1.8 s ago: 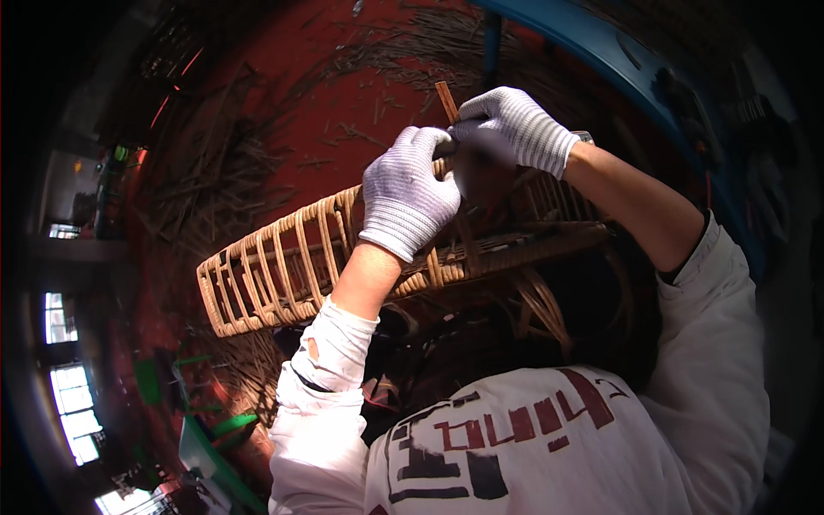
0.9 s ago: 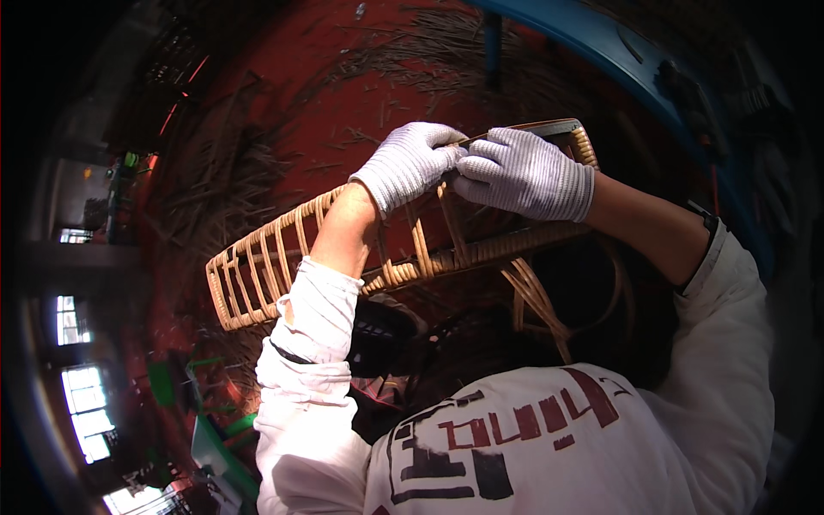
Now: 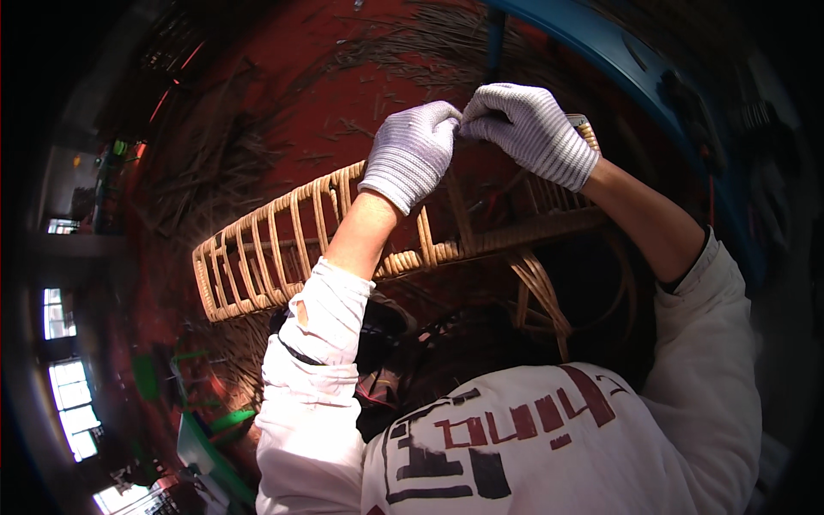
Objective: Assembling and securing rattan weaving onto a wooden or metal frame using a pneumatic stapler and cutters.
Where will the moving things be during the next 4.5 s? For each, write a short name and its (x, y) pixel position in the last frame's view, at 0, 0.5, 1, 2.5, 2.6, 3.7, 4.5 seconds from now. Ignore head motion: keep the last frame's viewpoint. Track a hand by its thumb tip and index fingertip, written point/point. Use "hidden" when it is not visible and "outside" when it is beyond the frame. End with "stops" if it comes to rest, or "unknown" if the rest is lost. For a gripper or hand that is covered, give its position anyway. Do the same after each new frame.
woven rattan metal frame: (402, 221) (466, 176) (552, 160) (367, 246) (367, 247) (384, 238) (571, 150)
pneumatic stapler: (689, 116) (689, 116) (706, 101) (554, 185) (552, 186) (588, 165) (725, 117)
short rattan binding strip: (460, 129) (480, 101) (538, 107) (460, 163) (459, 164) (465, 155) (551, 100)
left hand: (454, 117)/(457, 115) (507, 112)/(487, 106) (545, 99)/(539, 99) (462, 146)/(450, 143) (462, 145)/(449, 143) (472, 134)/(455, 135) (552, 77)/(546, 87)
right hand: (469, 127)/(469, 118) (501, 91)/(506, 86) (701, 91)/(711, 92) (508, 234)/(525, 242) (503, 234)/(520, 243) (589, 166)/(583, 177) (714, 111)/(723, 107)

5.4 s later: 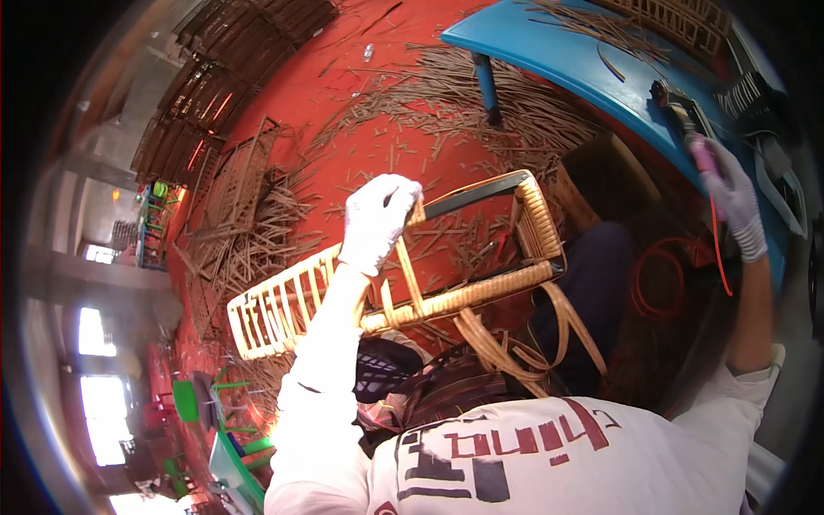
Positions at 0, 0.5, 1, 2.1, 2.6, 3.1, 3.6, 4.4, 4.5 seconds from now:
woven rattan metal frame: (402, 268) (353, 311) (350, 312) (374, 292) (385, 279) (358, 303) (341, 306) (379, 317) (382, 317)
pink-handled cutters: (698, 147) (410, 238) (400, 243) (679, 128) hidden hidden hidden hidden hidden
short rattan binding strip: (417, 211) (388, 238) (378, 243) (395, 235) (403, 226) (392, 226) (381, 231) (411, 265) (413, 266)
left hand: (412, 190)/(412, 196) (381, 222)/(380, 218) (379, 225)/(379, 224) (368, 193)/(366, 181) (384, 209)/(387, 205) (371, 214)/(374, 214) (360, 218)/(365, 217) (394, 254)/(392, 260) (393, 256)/(390, 261)
right hand: (706, 173)/(703, 143) (463, 248)/(438, 205) (456, 246)/(421, 213) (676, 137)/(678, 123) (746, 161)/(752, 158) (436, 344)/(421, 337) (417, 345)/(404, 330) (467, 363)/(449, 322) (470, 365)/(454, 324)

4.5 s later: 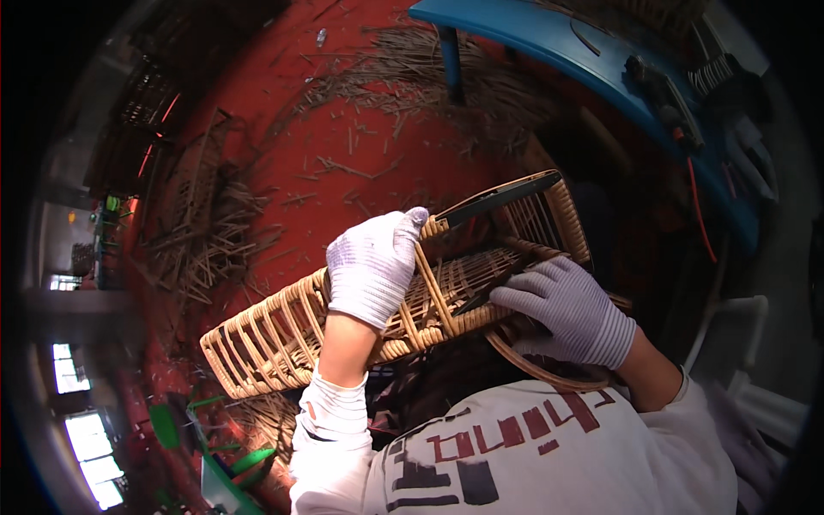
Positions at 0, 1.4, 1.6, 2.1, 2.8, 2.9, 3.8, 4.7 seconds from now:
woven rattan metal frame: (402, 294) (307, 183) (339, 185) (364, 191) (364, 190) (365, 188) (374, 180) (374, 169)
flat rattan strip: hidden hidden hidden hidden (419, 213) (419, 210) (386, 183) (369, 169)
left hand: (412, 213)/(403, 223) (337, 182)/(327, 184) (376, 188)/(369, 193) (400, 206)/(398, 203) (401, 206)/(398, 205) (402, 206)/(398, 203) (399, 187)/(405, 193) (382, 175)/(388, 181)
right hand: (516, 338)/(498, 290) (383, 157)/(383, 147) (425, 167)/(426, 166) (427, 209)/(425, 199) (423, 219)/(429, 223) (416, 211)/(422, 217) (426, 200)/(428, 202) (441, 157)/(445, 153)

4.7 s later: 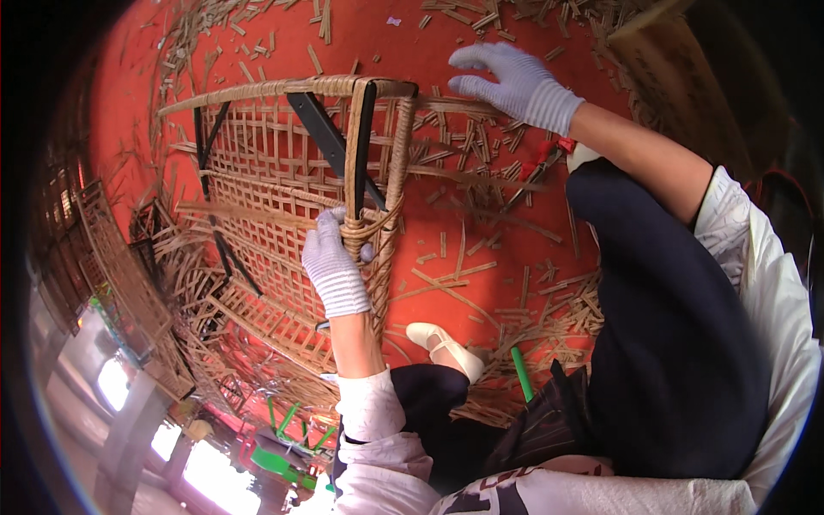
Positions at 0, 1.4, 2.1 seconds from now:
woven rattan metal frame: (294, 206) (308, 196) (317, 194)
flat rattan strip: (283, 218) (303, 210) (350, 178)
long rattan strips: (474, 108) (487, 94) (526, 103)
left hand: (323, 211)/(347, 211) (343, 203)/(367, 207) (386, 180)/(403, 185)
right hand: (458, 83)/(458, 64) (485, 111)/(498, 98) (487, 159)/(487, 150)

